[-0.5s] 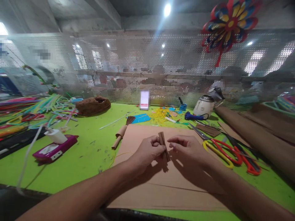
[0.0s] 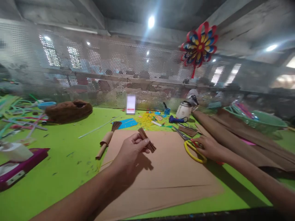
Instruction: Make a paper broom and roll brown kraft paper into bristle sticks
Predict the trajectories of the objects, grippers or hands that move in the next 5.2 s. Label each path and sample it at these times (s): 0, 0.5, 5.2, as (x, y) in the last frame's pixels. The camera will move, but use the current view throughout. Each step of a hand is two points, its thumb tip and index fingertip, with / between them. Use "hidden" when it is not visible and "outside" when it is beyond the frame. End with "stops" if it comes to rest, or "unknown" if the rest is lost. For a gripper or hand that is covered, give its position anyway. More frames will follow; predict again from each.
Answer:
pleated brown paper strip: (147, 140) (138, 133) (150, 147)
left hand: (152, 140)/(149, 142) (141, 131)/(140, 132) (148, 144)/(148, 153)

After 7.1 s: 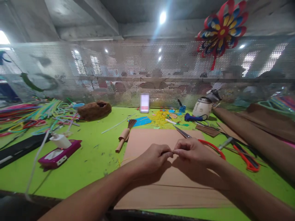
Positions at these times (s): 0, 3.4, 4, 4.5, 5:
pleated brown paper strip: (173, 152) (192, 120) (193, 124) stops
right hand: (174, 153)/(177, 157) (196, 124)/(196, 129) (207, 128)/(207, 126) (206, 131)/(206, 128) (205, 130)/(205, 128)

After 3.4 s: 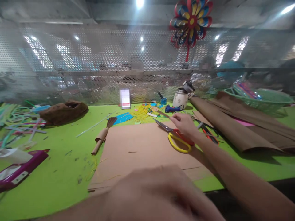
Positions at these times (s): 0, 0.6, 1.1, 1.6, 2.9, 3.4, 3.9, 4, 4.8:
pleated brown paper strip: (164, 114) (170, 117) stops
brown kraft paper square: hidden hidden hidden (182, 118) (152, 140) (151, 132) (153, 134) (153, 133) (153, 138)
right hand: (171, 117)/(171, 121) (183, 118)/(184, 117) (183, 121)/(183, 118) (182, 121)/(182, 118) (158, 139)/(160, 142) (168, 141)/(159, 137) (166, 142)/(161, 142) (165, 142)/(161, 141) (164, 143)/(164, 142)

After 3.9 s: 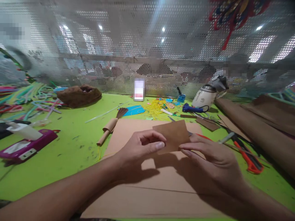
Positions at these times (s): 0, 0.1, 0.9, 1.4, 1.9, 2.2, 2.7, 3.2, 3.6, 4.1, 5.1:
brown kraft paper square: (171, 136) (170, 136) (169, 141) (169, 148) (171, 157) (173, 167) (171, 172) (169, 170) (170, 177) (171, 178) (172, 180)
left hand: (165, 148)/(166, 144) (165, 149)/(166, 141) (161, 138)/(160, 127) (160, 141)/(158, 146) (162, 144)/(161, 150) (163, 151)/(164, 159) (163, 156)/(164, 161) (162, 150)/(166, 153) (164, 159)/(165, 163) (165, 159)/(165, 163) (161, 172)/(160, 172)
right hand: (187, 151)/(181, 149) (186, 151)/(180, 148) (183, 151)/(182, 149) (184, 147)/(180, 134) (183, 147)/(175, 144) (180, 151)/(177, 151) (178, 159)/(179, 165) (178, 158)/(179, 165) (174, 161)/(172, 165) (172, 161)/(173, 165) (184, 172)/(184, 178)

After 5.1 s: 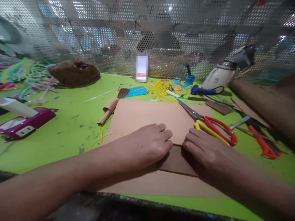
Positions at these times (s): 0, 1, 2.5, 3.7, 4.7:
brown kraft paper square: (177, 160) (170, 163) (177, 171) (187, 160) (179, 163)
left hand: (165, 153)/(163, 153) (172, 147)/(172, 150) (177, 153)/(175, 158) (172, 147)/(167, 155) (175, 147)/(168, 153)
right hand: (189, 153)/(189, 159) (183, 155)/(185, 162) (182, 153)/(189, 167) (185, 143)/(193, 154) (186, 144)/(195, 153)

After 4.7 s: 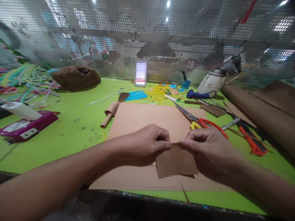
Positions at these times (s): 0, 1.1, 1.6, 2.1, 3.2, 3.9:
brown kraft paper square: (176, 160) (190, 172) (177, 155) (171, 156) stops
left hand: (172, 145)/(166, 152) (179, 151)/(176, 157) (175, 130)/(177, 137) (166, 141)/(169, 144) (162, 143)/(161, 149) (162, 149)/(159, 152)
right hand: (182, 142)/(190, 151) (190, 155)/(178, 147) (179, 139)/(178, 147) (174, 142)/(173, 146) (182, 146)/(183, 153) (183, 152)/(185, 158)

